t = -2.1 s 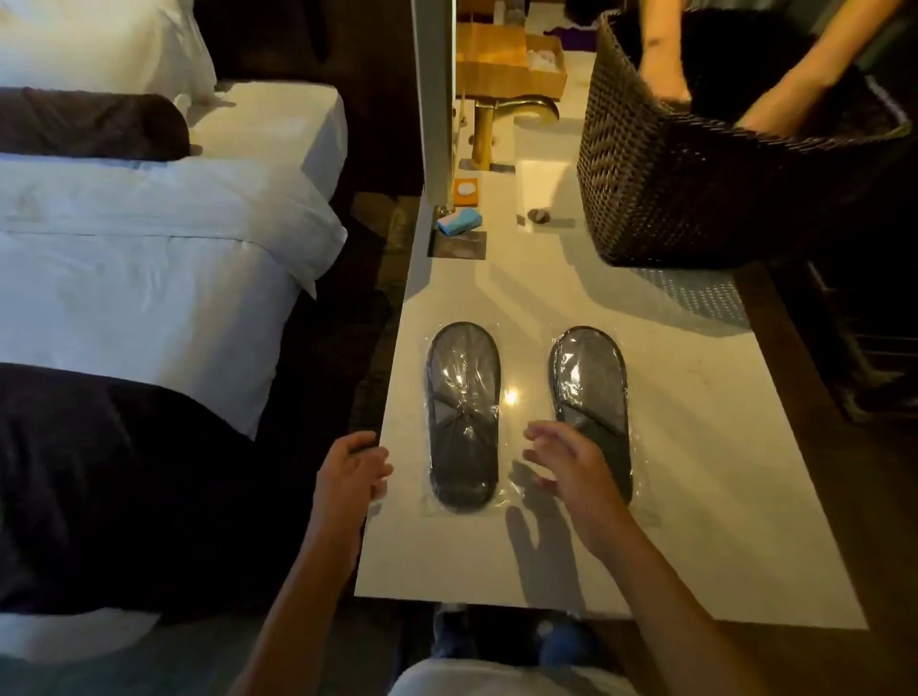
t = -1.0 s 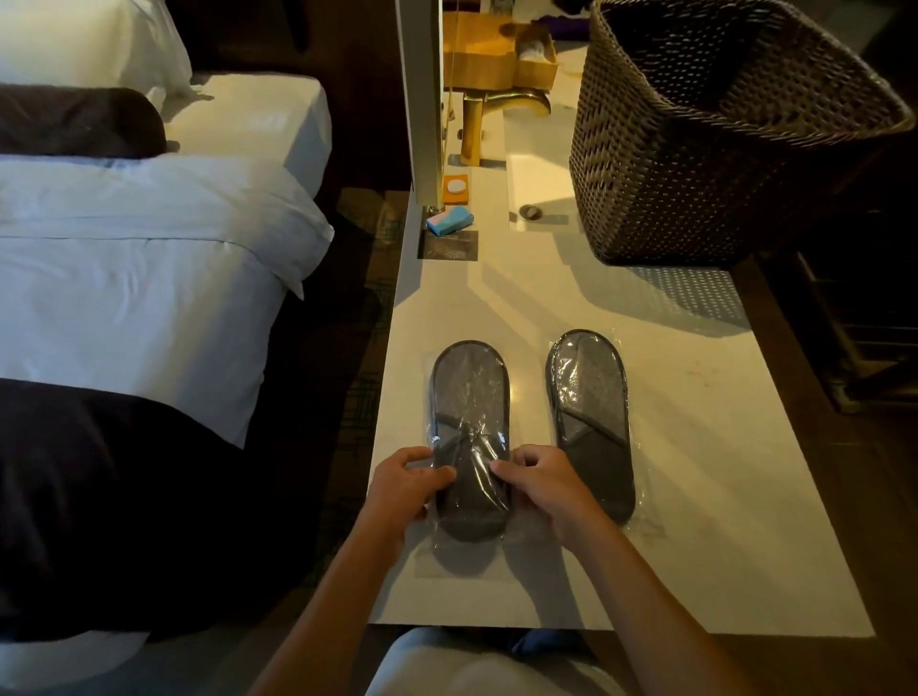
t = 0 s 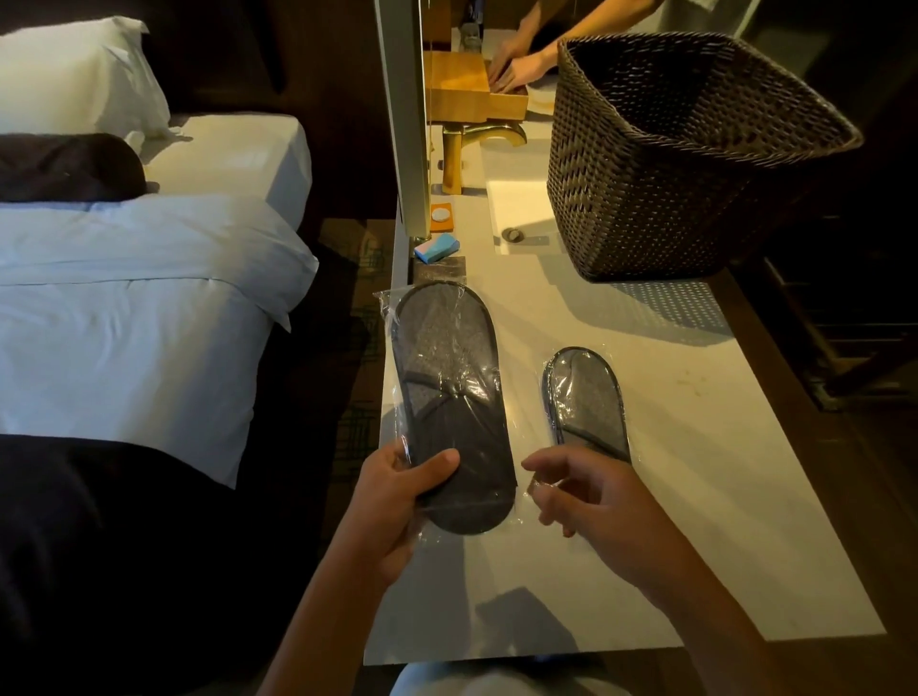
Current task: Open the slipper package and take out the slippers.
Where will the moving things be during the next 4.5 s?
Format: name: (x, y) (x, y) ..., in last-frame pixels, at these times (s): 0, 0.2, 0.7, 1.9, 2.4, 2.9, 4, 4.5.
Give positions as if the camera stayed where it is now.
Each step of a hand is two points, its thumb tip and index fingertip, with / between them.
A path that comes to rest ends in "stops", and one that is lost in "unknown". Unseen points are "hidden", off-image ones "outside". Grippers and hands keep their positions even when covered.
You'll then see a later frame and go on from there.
grey and black slipper pair: (453, 408) (456, 408) (451, 409) (446, 409) (442, 390) (470, 385) (509, 423) (520, 432)
clear plastic slipper wrapper: (453, 409) (456, 412) (453, 413) (445, 412) (441, 397) (467, 387) (475, 341) (497, 325)
left hand: (456, 455)/(447, 439) (459, 458)/(451, 441) (454, 458)/(446, 438) (457, 442)/(449, 428) (458, 429)/(449, 411) (482, 430)/(472, 413) (479, 333)/(469, 336) (498, 342)/(488, 341)
right hand: (530, 484)/(521, 464) (525, 487)/(520, 470) (530, 489)/(531, 497) (549, 500)/(551, 469) (517, 488)/(504, 496) (517, 465)/(508, 465) (548, 520)/(546, 510) (543, 443)/(532, 445)

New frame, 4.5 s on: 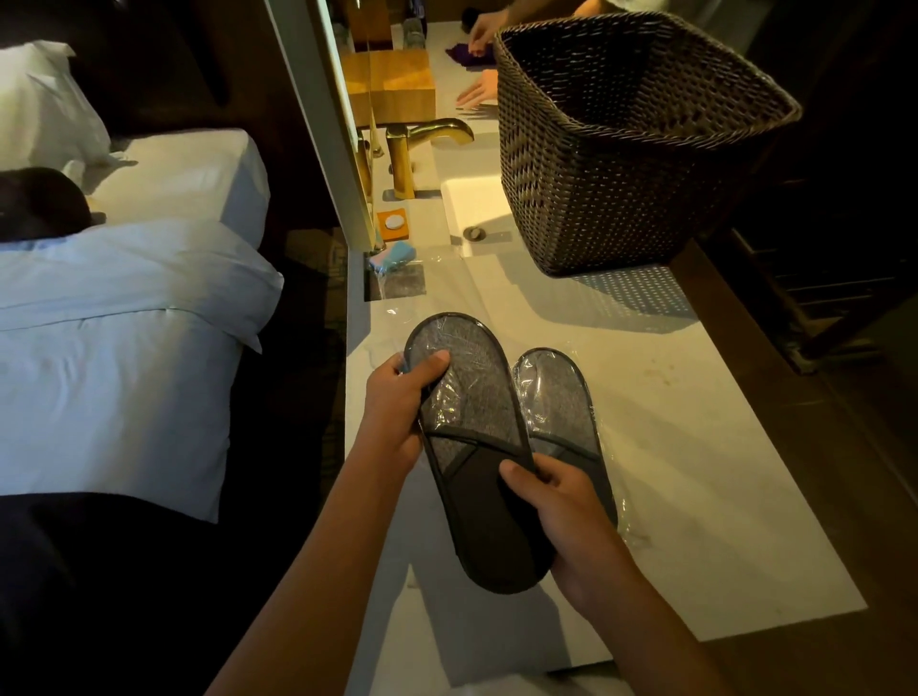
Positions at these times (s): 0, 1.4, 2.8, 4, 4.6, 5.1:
grey and black slipper pair: (479, 452) (499, 400) (435, 516) (428, 535) (452, 532) (452, 532)
clear plastic slipper wrapper: (442, 344) (473, 272) (463, 270) stops
left hand: (449, 359)/(442, 357) (420, 308)/(427, 307) (414, 492)/(393, 464) (406, 507)/(387, 493) (477, 454)/(449, 422) (544, 464)/(516, 434)
right hand: (501, 464)/(491, 466) (508, 447)/(502, 444) (467, 488)/(469, 480) (451, 497)/(464, 495) (563, 442)/(560, 442) (607, 461)/(621, 448)

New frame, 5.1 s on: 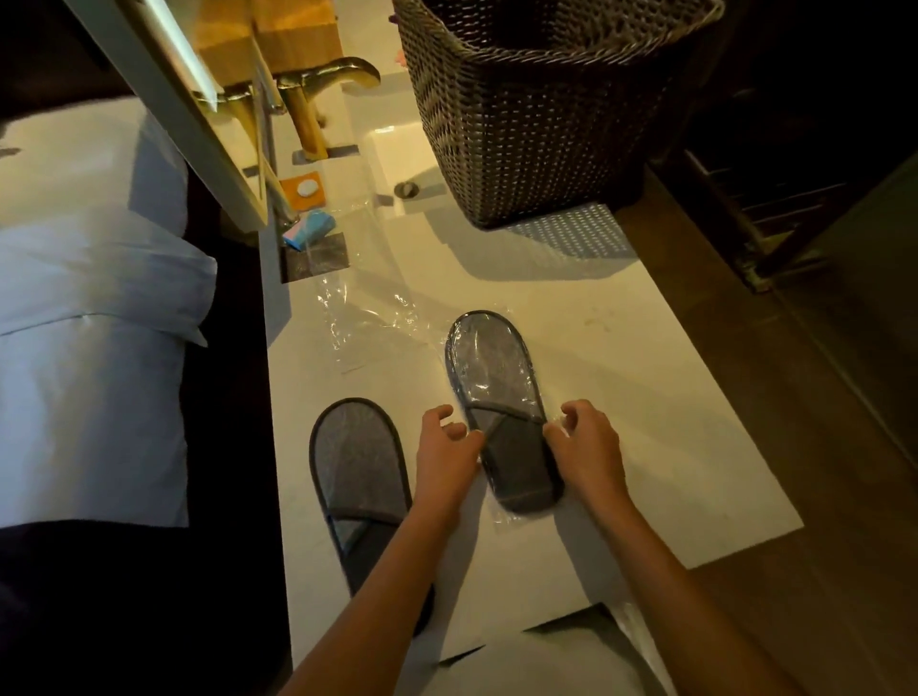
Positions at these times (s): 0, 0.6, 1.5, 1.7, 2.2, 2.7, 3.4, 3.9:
grey and black slipper pair: (502, 410) (501, 429) (380, 395) (378, 394) (351, 396) (351, 389) (367, 370) (389, 367)
clear plastic slipper wrapper: (503, 413) (502, 431) (384, 399) (382, 398) (356, 400) (356, 396) (364, 375) (388, 368)
left hand: (481, 435)/(453, 406) (489, 450)/(483, 441) (378, 433)/(371, 411) (372, 430)/(367, 410) (351, 427)/(349, 411) (339, 412)/(339, 401) (365, 400)/(362, 382) (388, 397)/(383, 378)
right hand: (548, 422)/(563, 406) (526, 433)/(537, 452) (478, 454)/(469, 448) (477, 456)/(473, 457) (479, 459)/(475, 470) (489, 464)/(484, 473) (460, 458)/(442, 470) (456, 446)/(461, 481)

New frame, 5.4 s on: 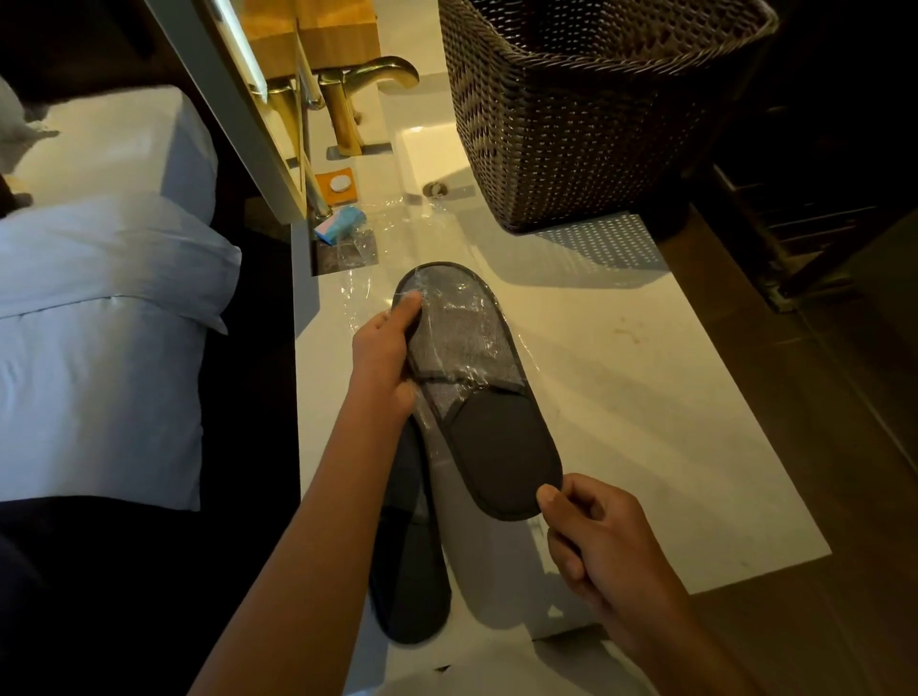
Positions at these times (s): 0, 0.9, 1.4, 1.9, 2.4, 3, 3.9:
grey and black slipper pair: (476, 392) (467, 397) (480, 403) (493, 425) (512, 426) (518, 409) (541, 436)
clear plastic slipper wrapper: (449, 316) (439, 299) (445, 298) (451, 306) (469, 297) (471, 278) (491, 283)
left hand: (426, 297)/(430, 309) (427, 317)/(426, 321) (434, 309)/(433, 312) (451, 323)/(444, 323) (453, 297)/(456, 304) (452, 273)/(455, 274) (457, 268)/(458, 267)
right hand: (539, 486)/(549, 527) (528, 490)/(535, 530) (530, 464)/(518, 460) (513, 433)/(505, 432) (532, 437)/(524, 432) (536, 420)/(529, 416) (556, 445)/(551, 443)

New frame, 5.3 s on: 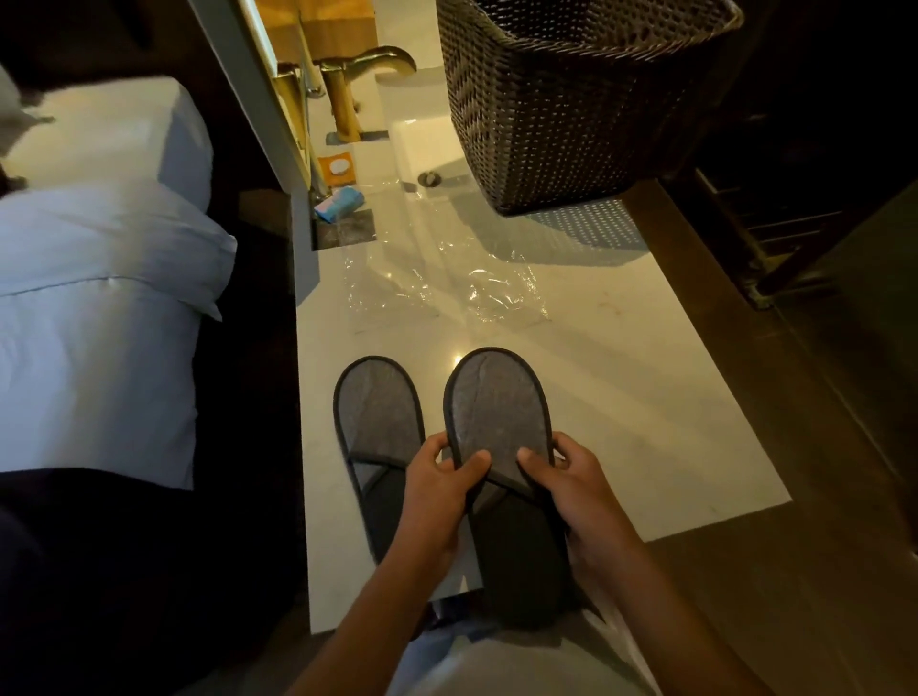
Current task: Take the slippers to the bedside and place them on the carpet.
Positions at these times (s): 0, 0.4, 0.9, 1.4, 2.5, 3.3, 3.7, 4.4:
grey and black slipper pair: (506, 485) (473, 536) outside outside outside hidden hidden hidden
left hand: (488, 453)/(474, 435) (445, 509)/(423, 488) outside outside unknown
right hand: (515, 445)/(516, 441) (474, 493)/(475, 482) (343, 686)/(342, 666) outside unknown

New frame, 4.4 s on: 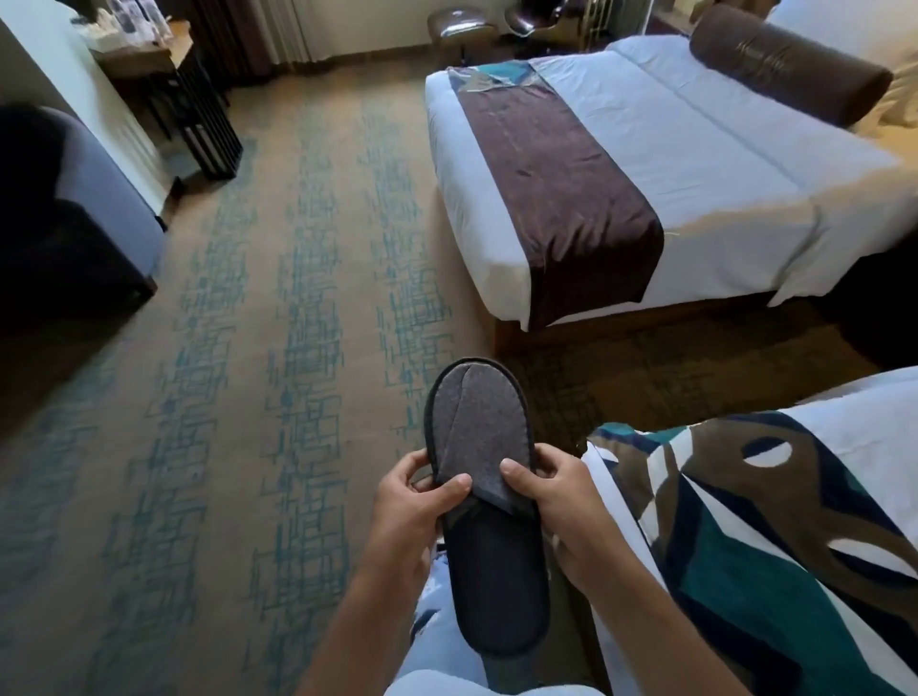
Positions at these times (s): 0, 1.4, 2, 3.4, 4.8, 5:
grey and black slipper pair: (486, 504) (797, 185) (912, 142) (830, 333) (767, 380) (771, 379)
left hand: (469, 480)/(452, 453) (810, 158)/(810, 154) outside (838, 322)/(836, 320) (772, 376)/(773, 373) (779, 375)/(779, 373)
right hand: (497, 457)/(500, 450) (835, 167)/(844, 196) outside (846, 331)/(849, 334) (775, 375)/(786, 388) (776, 379)/(785, 384)

